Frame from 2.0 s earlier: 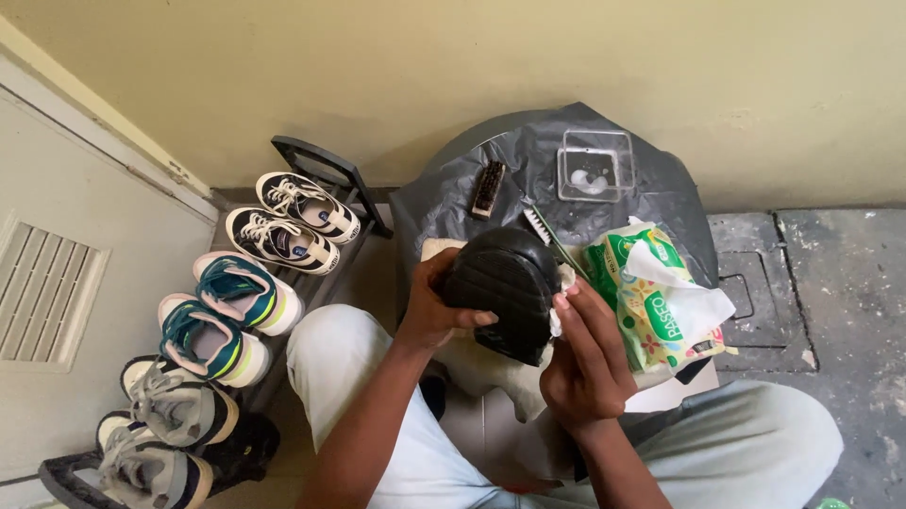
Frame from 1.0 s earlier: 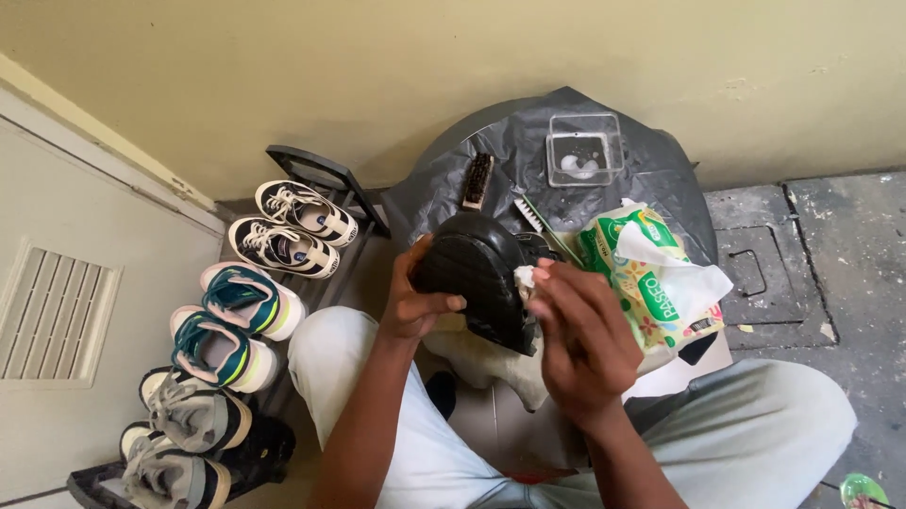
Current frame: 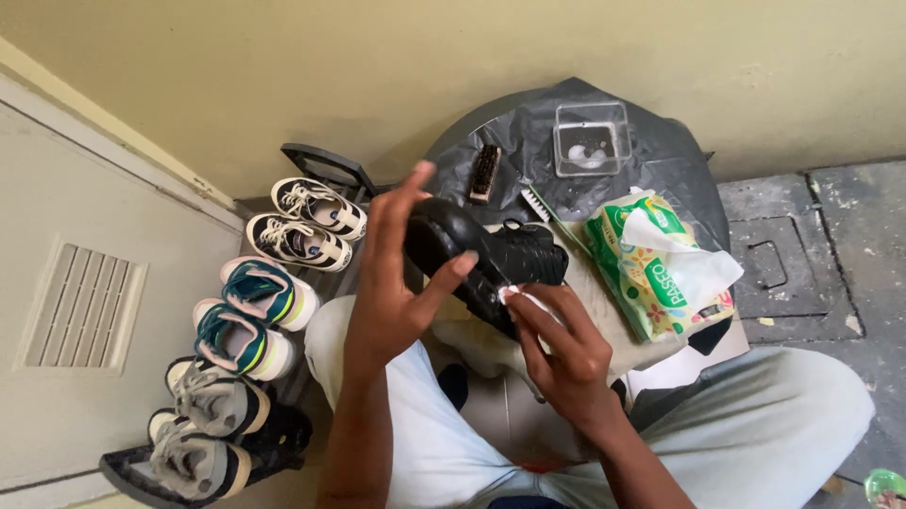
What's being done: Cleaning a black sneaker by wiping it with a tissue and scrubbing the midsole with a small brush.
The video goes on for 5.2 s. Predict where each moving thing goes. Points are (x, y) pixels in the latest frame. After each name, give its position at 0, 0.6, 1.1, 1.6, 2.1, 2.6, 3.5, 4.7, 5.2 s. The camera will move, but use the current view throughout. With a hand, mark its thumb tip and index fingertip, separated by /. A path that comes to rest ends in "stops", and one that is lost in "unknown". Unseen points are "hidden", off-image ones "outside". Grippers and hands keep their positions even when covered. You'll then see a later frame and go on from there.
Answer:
black sneaker: (484, 263) (497, 263) (518, 265) (517, 275) (516, 292) (500, 299) (494, 281) (484, 287) (481, 283)
crumpled white tissue: (511, 294) (516, 293) (533, 287) (539, 310) (541, 324) (620, 323) (635, 352) (494, 328) (512, 338)
left hand: (466, 258)/(424, 175) (481, 244)/(461, 187) (500, 245)/(492, 185) (512, 251)/(477, 184) (518, 272)/(475, 195) (466, 288)/(415, 225) (401, 290)/(379, 264) (403, 305)/(377, 269) (399, 299)/(377, 267)
right hand: (518, 313)/(512, 295) (515, 313)/(509, 293) (533, 297)/(519, 281) (533, 314)/(526, 302) (534, 330)/(528, 319) (622, 326)/(622, 312) (648, 341)/(640, 326) (492, 337)/(485, 317) (513, 349)/(507, 327)

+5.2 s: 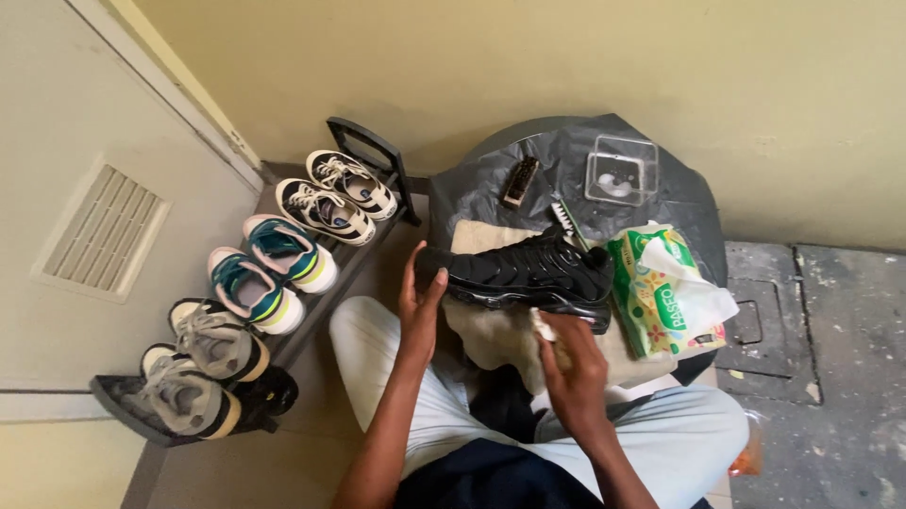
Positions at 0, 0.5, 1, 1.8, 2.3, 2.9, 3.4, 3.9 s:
crumpled white tissue: (542, 325) (568, 309) (552, 292) (518, 295) (554, 291) (530, 293) (528, 287) hidden
left hand: (442, 273)/(423, 243) (480, 286)/(485, 257) (502, 303)/(501, 261) (492, 302)/(504, 259) (485, 300)/(503, 258) stops
right hand: (541, 335)/(539, 315) (567, 317)/(568, 297) (551, 311)/(545, 298) (514, 310)/(514, 294) (549, 300)/(551, 286) (534, 302)/(534, 285) (536, 289)/(531, 280) (532, 283)/(521, 278)

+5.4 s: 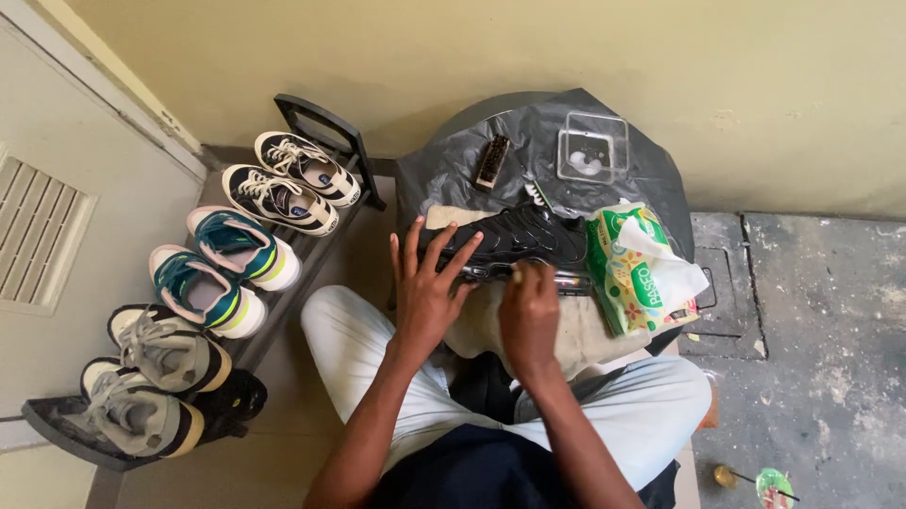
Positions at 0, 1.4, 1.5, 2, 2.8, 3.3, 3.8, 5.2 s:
crumpled white tissue: (517, 274) hidden hidden (592, 295) (599, 287) (590, 292) (555, 293) (611, 302)
right hand: (520, 278)/(515, 267) (553, 296)/(544, 285) (549, 288)/(545, 283) (575, 285)/(574, 278) (586, 288)/(578, 274) (578, 287)/(579, 277) (549, 288)/(547, 284) (603, 299)/(603, 289)

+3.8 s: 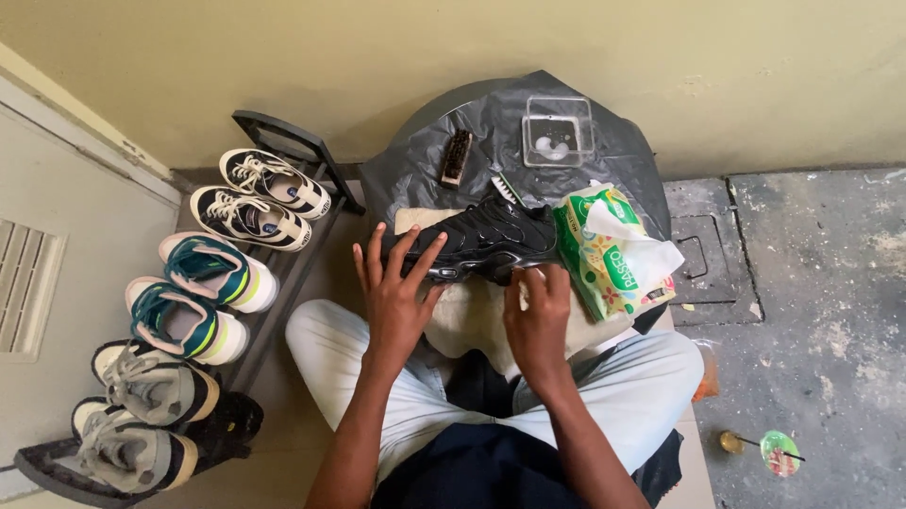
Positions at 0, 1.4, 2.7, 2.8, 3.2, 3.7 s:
black sneaker: (478, 243) (484, 253) (416, 277) (426, 272) (467, 235) (466, 242)
crumpled white tissue: (525, 287) (582, 290) (548, 274) (536, 271) (536, 271) hidden
left hand: (443, 287)/(445, 238) (446, 288)/(423, 240) (370, 209)/(380, 164) (383, 208)/(402, 162) (409, 165)/(428, 154) (466, 282)/(430, 234)
right hand: (519, 282)/(516, 279) (574, 288)/(573, 278) (545, 258)/(551, 229) (530, 297)/(522, 260) (501, 313)/(514, 271) (515, 267)/(517, 270)

